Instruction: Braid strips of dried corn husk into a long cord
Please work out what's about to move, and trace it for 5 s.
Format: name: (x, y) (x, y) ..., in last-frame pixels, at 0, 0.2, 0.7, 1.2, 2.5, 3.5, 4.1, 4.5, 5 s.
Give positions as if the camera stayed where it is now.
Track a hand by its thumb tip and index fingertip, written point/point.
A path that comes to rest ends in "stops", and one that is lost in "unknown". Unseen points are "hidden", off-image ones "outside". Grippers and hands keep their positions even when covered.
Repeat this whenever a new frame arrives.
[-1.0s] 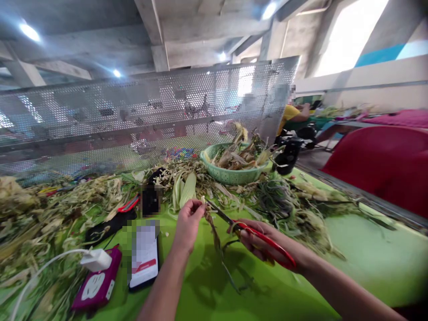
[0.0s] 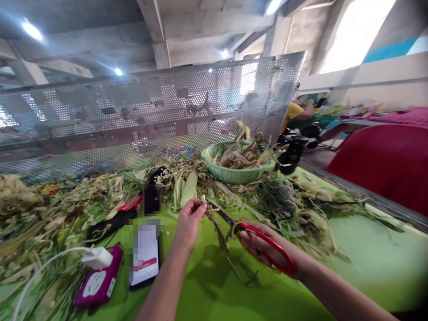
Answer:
scissors with red and yellow handles: (251, 236) (251, 235) (250, 236) (251, 233) (258, 212) stops
left hand: (206, 205)/(206, 205) (206, 205)/(206, 205) (206, 205)/(206, 205) (207, 205)/(207, 206) (204, 202)/(204, 200) (217, 213)/(212, 209) (220, 214)/(215, 212) (221, 216)/(215, 213) (223, 216)/(218, 219)
right hand: (241, 231)/(241, 241) (240, 230)/(239, 239) (242, 232)/(233, 231) (240, 229)/(236, 237) (213, 204)/(215, 211) (219, 209)/(220, 212) (218, 208)/(217, 205) (216, 208)/(218, 208) (216, 209)/(221, 211)

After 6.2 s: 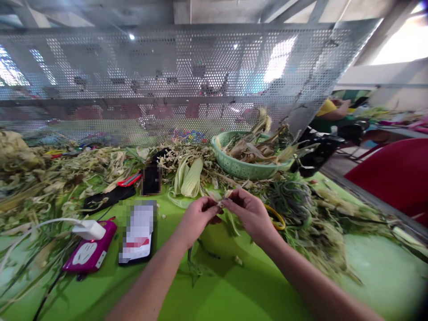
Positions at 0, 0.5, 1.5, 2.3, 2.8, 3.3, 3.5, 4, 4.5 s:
braided corn husk strips: (220, 206) (221, 205) (206, 195) (208, 198) (208, 193) (209, 197) (203, 196) (208, 196) (223, 205)
left hand: (224, 206)/(223, 205) (225, 210)/(223, 209) (208, 191)/(209, 188) (209, 192)/(209, 192) (212, 192)/(209, 197) (207, 189)/(208, 191) (204, 188)/(204, 190) (210, 193)/(209, 193) (227, 210)/(218, 208)
right hand: (224, 200)/(228, 202) (223, 203)/(226, 199) (220, 202)/(217, 195) (213, 215)/(213, 213) unknown

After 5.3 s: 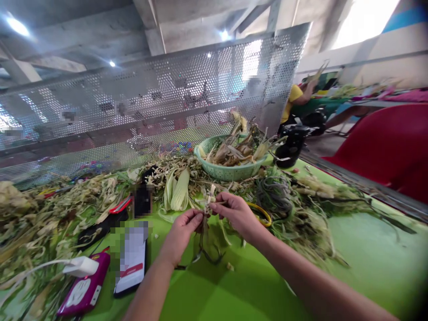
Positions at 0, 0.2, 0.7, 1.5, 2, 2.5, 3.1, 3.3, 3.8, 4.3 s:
braided corn husk strips: (207, 212) (206, 212) (197, 211) (191, 208) (189, 208) (190, 209) (188, 212) (189, 215) (185, 210) (201, 210)
left hand: (205, 215)/(208, 215) (205, 218)/(207, 215) (200, 211)/(200, 210) (193, 208)/(196, 204) (191, 208)/(192, 209) (192, 208)/(193, 210) (186, 204)/(188, 206) (188, 206)/(188, 208) (181, 203)/(183, 202) (206, 217)/(209, 216)
right hand: (210, 204)/(215, 208) (211, 201)/(213, 201) (204, 220)/(208, 222) (200, 226)/(206, 229) (208, 217)/(210, 219) (209, 216)/(210, 218) (200, 224)/(202, 227) (198, 231)/(201, 236) (201, 215)/(201, 209) (204, 210)/(205, 209)

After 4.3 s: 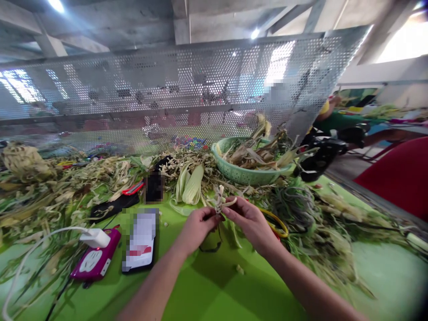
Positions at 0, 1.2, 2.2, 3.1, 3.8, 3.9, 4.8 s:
scissors with red and yellow handles: (270, 218) (270, 218) (270, 218) (252, 218) (262, 221) (267, 229) (249, 241)
braided corn husk strips: (219, 208) (219, 215) (213, 212) (208, 220) (205, 218) (205, 219) (205, 222)
left hand: (224, 216)/(225, 216) (225, 217)/(227, 212) (217, 210)/(217, 204) (212, 207)/(212, 207) (213, 208)/(213, 208) (213, 208)/(213, 208) (217, 212)/(216, 212)
right hand: (224, 208)/(223, 207) (224, 210)/(226, 209) (220, 213)/(223, 221) (270, 231)/(258, 210) (259, 225)/(253, 205) (257, 231)/(252, 204) (236, 242)/(233, 234)

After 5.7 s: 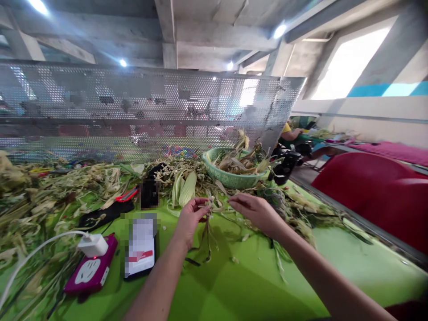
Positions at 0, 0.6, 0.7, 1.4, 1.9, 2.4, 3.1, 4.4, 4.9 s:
braided corn husk strips: (209, 214) (214, 211) (215, 212) (211, 201) (224, 193) (227, 221) (231, 220) (224, 203) (219, 207)
broad pale green corn husk: (188, 189) (188, 189) (188, 189) (188, 189) (182, 184) (220, 188) (214, 192) (183, 191) (184, 191)
left hand: (212, 205)/(209, 201) (219, 211)/(216, 210) (221, 213)/(217, 212) (202, 199)/(200, 198) (181, 194)/(181, 193) (222, 205)/(215, 205) (213, 201)/(209, 198) (183, 194)/(180, 192) (192, 202)/(185, 187)
right hand: (232, 203)/(228, 204) (217, 203)/(218, 205) (216, 206)/(219, 208) (213, 210)/(218, 215) (222, 200)/(224, 203) (224, 201)/(222, 205) (226, 200)/(225, 205) (231, 194)/(228, 194) (227, 207)/(222, 204)

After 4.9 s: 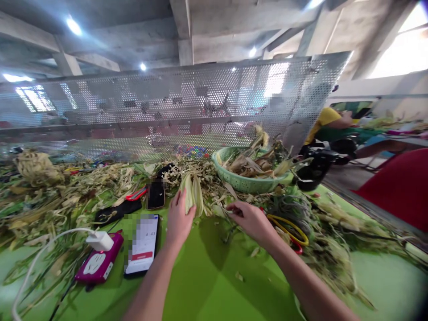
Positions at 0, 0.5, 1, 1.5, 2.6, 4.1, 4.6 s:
braided corn husk strips: (224, 212) (227, 213) (206, 205) (209, 212) (203, 210) (200, 208) (218, 216)
left hand: (194, 205)/(188, 190) (200, 209)/(199, 198) (204, 204)/(209, 204) (209, 209)/(211, 211) (202, 207)/(200, 205) (201, 204)/(204, 206) (223, 222)/(226, 219)
right hand: (233, 213)/(228, 210) (236, 212)/(236, 213) (219, 216)/(220, 218) (221, 212)/(223, 215) (221, 222)/(219, 218) (218, 217)/(217, 217) (219, 212)/(219, 215)

